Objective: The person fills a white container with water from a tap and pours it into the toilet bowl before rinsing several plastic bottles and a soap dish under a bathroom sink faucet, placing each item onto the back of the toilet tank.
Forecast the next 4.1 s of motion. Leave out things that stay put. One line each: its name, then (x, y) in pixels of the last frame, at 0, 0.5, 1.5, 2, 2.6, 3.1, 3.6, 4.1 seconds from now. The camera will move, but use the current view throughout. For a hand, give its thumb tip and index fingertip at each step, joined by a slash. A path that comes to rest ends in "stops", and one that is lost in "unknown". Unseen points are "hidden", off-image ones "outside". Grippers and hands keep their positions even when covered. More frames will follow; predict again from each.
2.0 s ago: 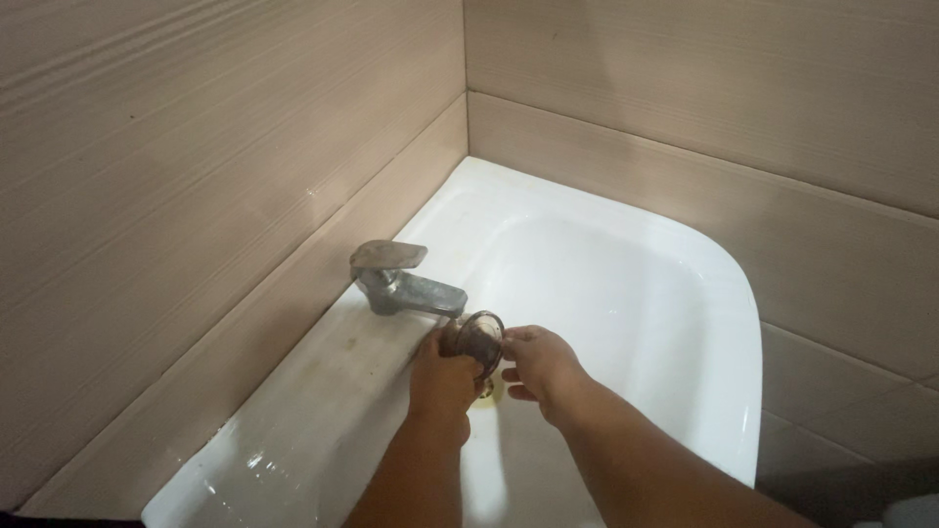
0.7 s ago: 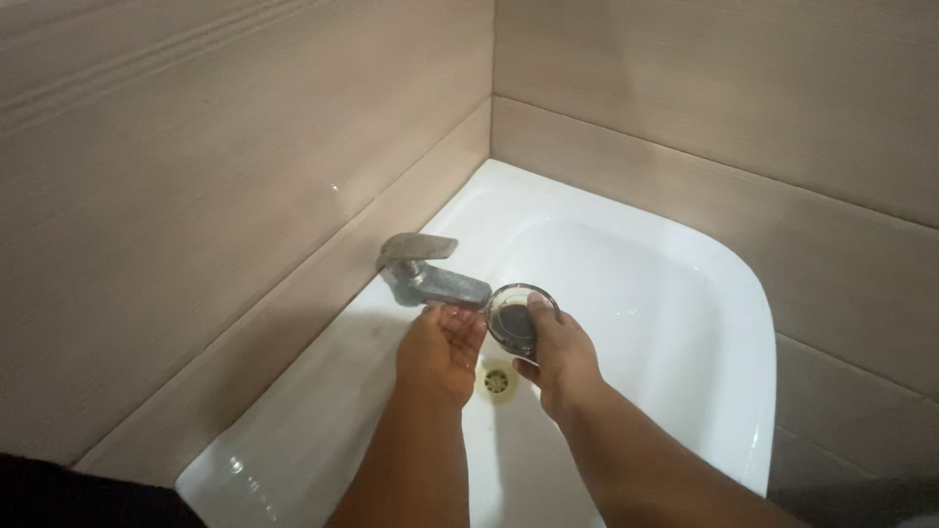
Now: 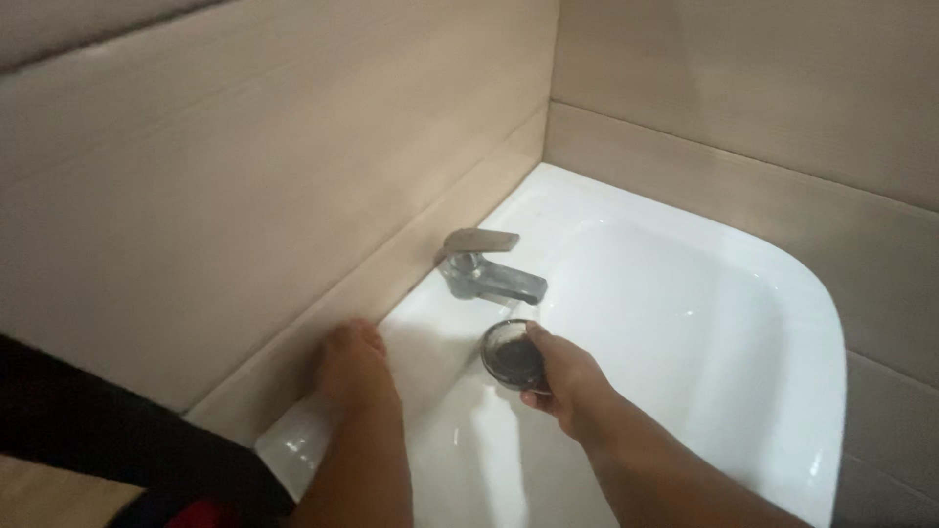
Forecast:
small smoky glass cup: (515, 353) (571, 343) (580, 349) (555, 337) (593, 343) (684, 366) outside outside
left hand: (375, 304)/(389, 300) (510, 323)/(518, 328) (553, 303)/(563, 313) (507, 309)/(509, 312) (559, 344)/(566, 353) (633, 361)/(629, 345) (884, 341)/(871, 357) outside
right hand: (530, 327)/(515, 344) (595, 322)/(577, 333) (585, 340)/(571, 333) (572, 313)/(540, 319) (616, 348)/(608, 306) (713, 391)/(713, 324) outside outside

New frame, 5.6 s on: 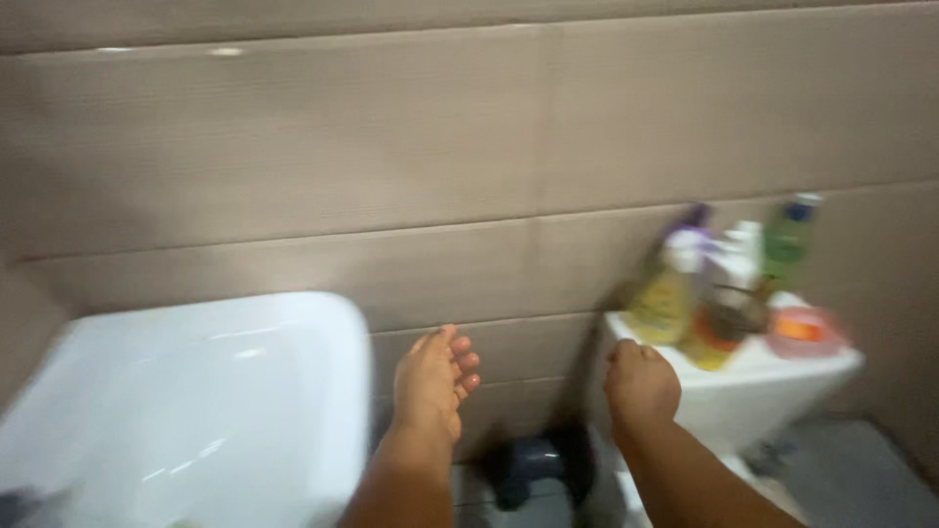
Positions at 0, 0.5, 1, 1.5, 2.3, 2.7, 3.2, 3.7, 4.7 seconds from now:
left hand: (444, 329)/(453, 329) (134, 471)/(173, 457) (68, 519)/(113, 496) (117, 456)/(138, 461) (104, 459)/(125, 468) (8, 442)/(24, 443) (63, 487)/(87, 458) (59, 518)/(102, 460) (508, 434)/(492, 403)
right hand: (626, 346)/(613, 360) (231, 415)/(231, 424) (142, 472)/(154, 476) (126, 450)/(123, 459) (113, 466)/(92, 490) (101, 484)/(99, 507) (124, 480)/(148, 487) (132, 509)/(168, 477) (635, 453)/(676, 406)

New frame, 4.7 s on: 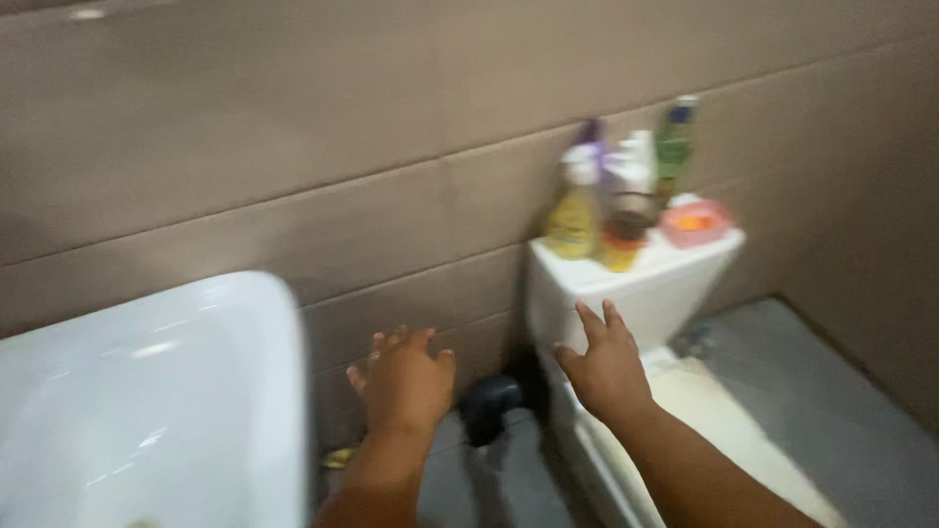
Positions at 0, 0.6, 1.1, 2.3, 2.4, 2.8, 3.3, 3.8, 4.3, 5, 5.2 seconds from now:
off-white toilet lid: (714, 433) (714, 433) (714, 433) (736, 445) (735, 440) (737, 431) (754, 437) (741, 394) (699, 332) (665, 289) (669, 293)
left hand: (449, 355)/(430, 334) (623, 329)/(600, 308) (654, 338)/(632, 314) (800, 527)/(791, 487) (814, 525)/(809, 496) (831, 527)/(828, 502) (844, 527)/(830, 492) (819, 459)/(812, 408) (680, 357)/(684, 311) (651, 315)/(638, 260) (656, 311)/(644, 258)
right hand: (561, 348)/(588, 302) (832, 349)/(870, 314) (862, 367)/(904, 337) (882, 524)/outside (883, 521)/outside (901, 494)/(884, 517) outside/(916, 520) (887, 394)/(863, 399) (716, 318)/(743, 270) (716, 270)/(698, 229) (724, 278)/(709, 230)

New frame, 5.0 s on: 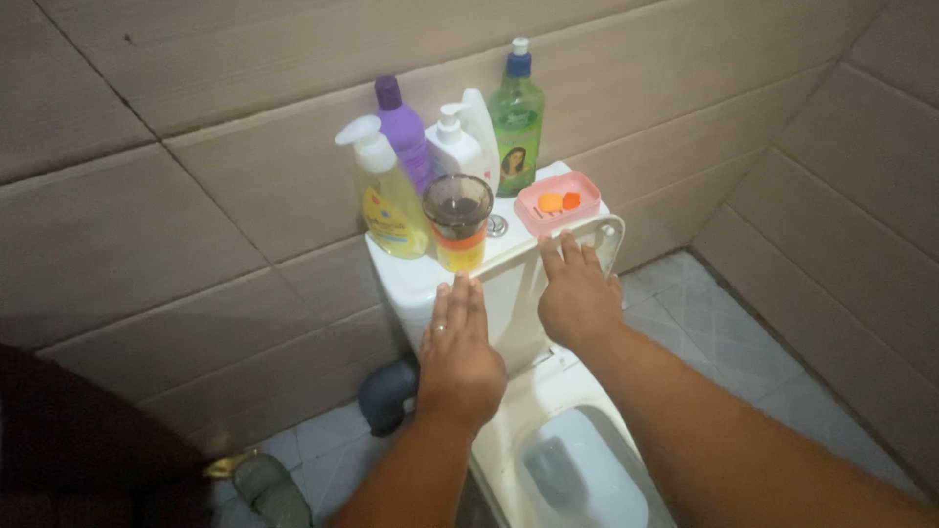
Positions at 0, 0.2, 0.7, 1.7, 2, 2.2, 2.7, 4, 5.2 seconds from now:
off-white toilet lid: (516, 304) (519, 310) (539, 353) stops
left hand: (478, 356)/(468, 284) (479, 355)/(472, 284) (486, 441)/(447, 337) outside/(369, 454) outside/(333, 459) outside/(332, 475) outside/(420, 510) outside outside
right hand: (561, 290)/(546, 236) (567, 301)/(556, 240) (693, 420)/(737, 338) outside outside outside outside outside outside

